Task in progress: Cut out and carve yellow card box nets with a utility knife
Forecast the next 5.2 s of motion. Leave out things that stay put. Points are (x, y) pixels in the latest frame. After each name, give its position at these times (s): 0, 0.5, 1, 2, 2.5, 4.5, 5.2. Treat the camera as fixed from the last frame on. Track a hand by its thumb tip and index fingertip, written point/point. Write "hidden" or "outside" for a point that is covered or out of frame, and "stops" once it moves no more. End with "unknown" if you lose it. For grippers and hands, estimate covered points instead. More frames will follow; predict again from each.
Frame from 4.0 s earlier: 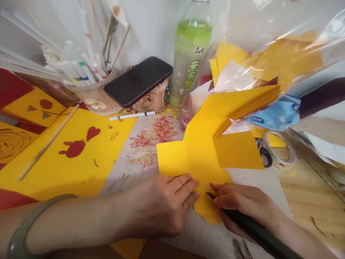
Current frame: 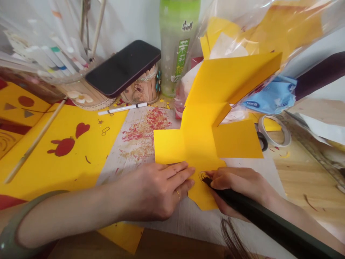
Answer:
black utility knife: (272, 224) (274, 221) (268, 222) (262, 222) (262, 222) (264, 229) (277, 229)
left hand: (184, 191)/(192, 181) (193, 188)/(191, 185) (192, 186)/(191, 182) (189, 185)/(188, 181) (189, 185)/(187, 181) (191, 188)/(200, 176) (189, 185)/(195, 178)
right hand: (213, 186)/(216, 195) (216, 185)/(220, 188) (215, 186)/(215, 192) (214, 188)/(212, 193) (213, 189)/(211, 193) (214, 194)/(217, 200) (214, 191)/(214, 194)

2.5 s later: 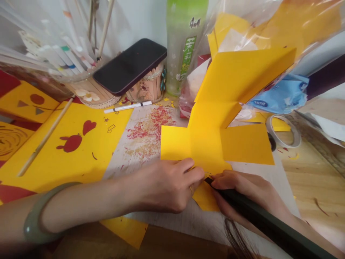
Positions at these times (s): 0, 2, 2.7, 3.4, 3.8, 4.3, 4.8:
black utility knife: (270, 224) (271, 231) (285, 232) (335, 210) outside outside outside
left hand: (193, 184)/(191, 180) (195, 187)/(204, 176) (194, 183)/(199, 178) (196, 176)/(200, 180) (204, 182)/(210, 182) (205, 179)/(206, 179) (204, 180)/(204, 175)
right hand: (218, 189)/(216, 193) (219, 194)/(222, 200) (219, 191)/(219, 193) (229, 175)/(230, 174) (235, 170)/(235, 164) (239, 171)/(237, 167) (239, 172)/(238, 166)

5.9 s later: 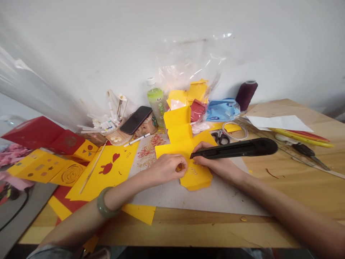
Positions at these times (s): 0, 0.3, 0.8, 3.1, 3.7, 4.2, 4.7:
yellow card box net: (182, 145) (183, 145) (184, 150) (194, 145) (198, 150) (195, 151) (194, 153)
black utility knife: (236, 150) (235, 150) (245, 151) (224, 149) (225, 171) (227, 175) (228, 199)
left hand: (182, 169)/(185, 170) (180, 168)/(183, 170) (159, 98)/(160, 97) unknown
right hand: (195, 159)/(194, 155) (195, 159)/(194, 155) (199, 155)/(200, 152) (177, 163)/(181, 160) (182, 168)/(184, 166) (183, 169)/(185, 167) (183, 172)/(184, 172)

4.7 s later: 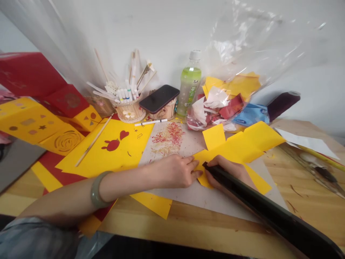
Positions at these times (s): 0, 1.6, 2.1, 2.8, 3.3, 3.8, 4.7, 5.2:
yellow card box net: (225, 153) hidden hidden (234, 153) (225, 147) (225, 148) (224, 150) (224, 151)
black utility knife: (272, 214) (274, 204) (275, 203) (285, 176) (271, 174) (269, 171) (274, 188) (274, 210)
right hand: (208, 171)/(209, 171) (212, 177)/(211, 177) (213, 180)/(214, 181) (221, 164)/(224, 162) (207, 165)/(206, 163) (207, 166)/(206, 163) (209, 171)/(207, 169) (206, 174)/(207, 173)

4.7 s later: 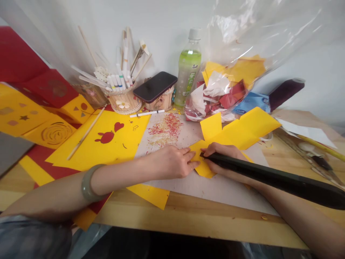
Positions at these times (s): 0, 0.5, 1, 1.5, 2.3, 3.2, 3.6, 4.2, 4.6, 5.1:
yellow card box net: (224, 140) (224, 141) (224, 141) (224, 141) (223, 139) (223, 140) (224, 140) (226, 139) (226, 139) (231, 137)
black utility knife: (275, 177) (273, 198) (273, 195) (273, 192) (271, 177) (276, 184) (278, 175) (275, 175) (273, 173) (276, 156)
left hand: (189, 161)/(195, 161) (188, 160)/(195, 161) (188, 161)/(194, 161) (189, 161)/(194, 161) (193, 163)/(196, 162) (191, 163)/(196, 162) (192, 163)/(196, 162) (194, 164)/(197, 162) (190, 164)/(192, 161) (198, 158)/(194, 152)
right hand: (207, 161)/(206, 159) (205, 164)/(206, 163) (208, 165)/(208, 165) (208, 166)/(208, 166) (209, 162)/(208, 159) (209, 165)/(209, 163) (209, 162)/(209, 158) (208, 162)/(208, 159) (209, 162)/(208, 159) (216, 150)/(216, 147)

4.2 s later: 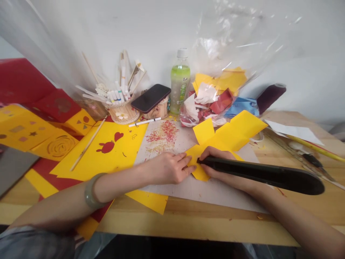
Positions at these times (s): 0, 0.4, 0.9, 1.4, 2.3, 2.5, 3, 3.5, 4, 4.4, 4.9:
yellow card box net: (217, 142) (218, 142) (222, 141) (226, 142) (224, 142) (227, 141) (230, 139) (232, 140) (232, 141) (248, 168) (239, 166)
black utility knife: (261, 173) (260, 172) (261, 156) (261, 148) (258, 147) (257, 147) (255, 147) (259, 147) (290, 151) (297, 158) (263, 172)
left hand: (189, 168)/(193, 166) (186, 168)/(188, 166) (194, 163)/(190, 157) (193, 159)/(194, 157) (190, 156)/(190, 160) (192, 147)/(191, 151) outside (223, 40)/(236, 36) (199, 182)/(200, 179) (191, 176)/(192, 176) (190, 175)/(193, 175)
right hand: (203, 166)/(202, 163) (203, 166)/(203, 162) (208, 154)/(209, 151) (213, 150)/(212, 145) (212, 150)/(211, 146) (211, 151)/(210, 148) (211, 152)/(211, 148) (212, 150)/(212, 148) (221, 145)/(221, 143) (216, 155)/(217, 152) (204, 166)/(206, 164)

